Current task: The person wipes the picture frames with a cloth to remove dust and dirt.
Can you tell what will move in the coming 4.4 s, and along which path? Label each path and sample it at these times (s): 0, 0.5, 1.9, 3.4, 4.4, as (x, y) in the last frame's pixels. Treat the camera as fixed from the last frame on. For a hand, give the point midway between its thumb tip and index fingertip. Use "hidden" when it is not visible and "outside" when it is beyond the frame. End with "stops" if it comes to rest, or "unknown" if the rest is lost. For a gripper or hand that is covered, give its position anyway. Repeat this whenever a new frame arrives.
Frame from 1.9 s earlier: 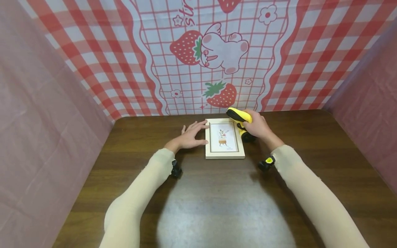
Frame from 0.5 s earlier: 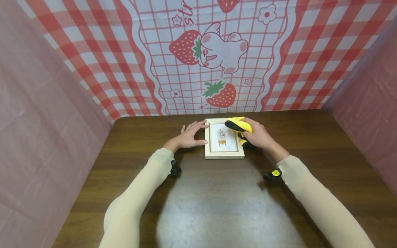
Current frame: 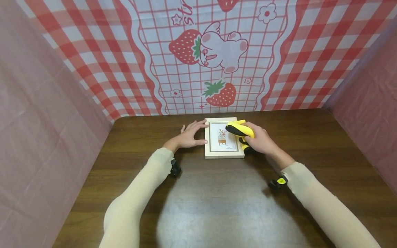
yellow cloth with black trim: (241, 132) (243, 141) (241, 127) (239, 122) (241, 135)
right hand: (245, 132) (247, 141) (245, 127) (242, 120) (246, 136)

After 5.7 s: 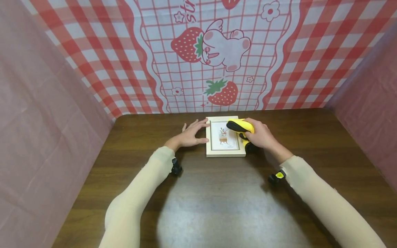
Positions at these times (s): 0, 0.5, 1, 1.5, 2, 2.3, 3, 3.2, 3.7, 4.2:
yellow cloth with black trim: (242, 129) (241, 121) (240, 120) (246, 120) (248, 126) (248, 131) (238, 148) (236, 154) (235, 156) (232, 157)
right hand: (246, 129) (245, 120) (245, 118) (251, 117) (251, 124) (251, 130) (245, 151) (244, 157) (243, 161) (239, 162)

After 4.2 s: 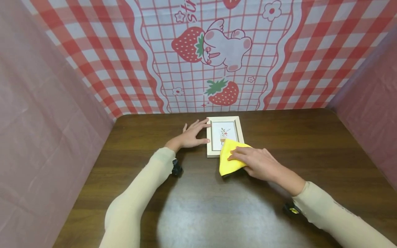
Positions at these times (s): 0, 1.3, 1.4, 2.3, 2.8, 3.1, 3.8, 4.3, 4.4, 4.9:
yellow cloth with black trim: (233, 158) (214, 160) (215, 160) (234, 158) (231, 157) (228, 158) (210, 159) (214, 160) (215, 159) (228, 156)
right hand: (240, 163) (219, 164) (220, 164) (242, 162) (237, 162) (233, 162) (214, 163) (219, 163) (221, 163) (235, 161)

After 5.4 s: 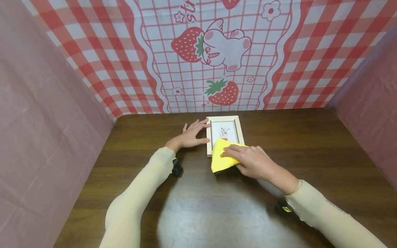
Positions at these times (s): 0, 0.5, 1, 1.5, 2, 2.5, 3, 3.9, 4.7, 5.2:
yellow cloth with black trim: (226, 156) (223, 162) (225, 164) (225, 163) (224, 163) (226, 163) (239, 164) (238, 163) (221, 163) (228, 163)
right hand: (233, 159) (225, 171) (223, 163) (221, 159) (218, 156) (221, 156) (235, 156) (233, 156) (215, 157) (222, 156)

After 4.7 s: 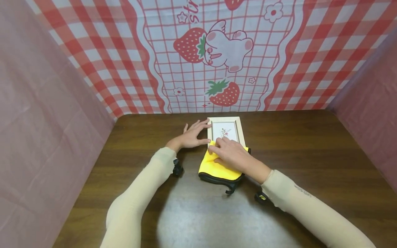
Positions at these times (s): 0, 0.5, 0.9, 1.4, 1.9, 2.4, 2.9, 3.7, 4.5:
yellow cloth with black trim: (221, 164) (228, 164) (239, 165) (241, 165) (224, 164) (221, 164) (221, 159) (241, 148) (269, 129)
right hand: (216, 157) (223, 157) (236, 156) (237, 156) (219, 157) (215, 165) (221, 160) (244, 149) (272, 132)

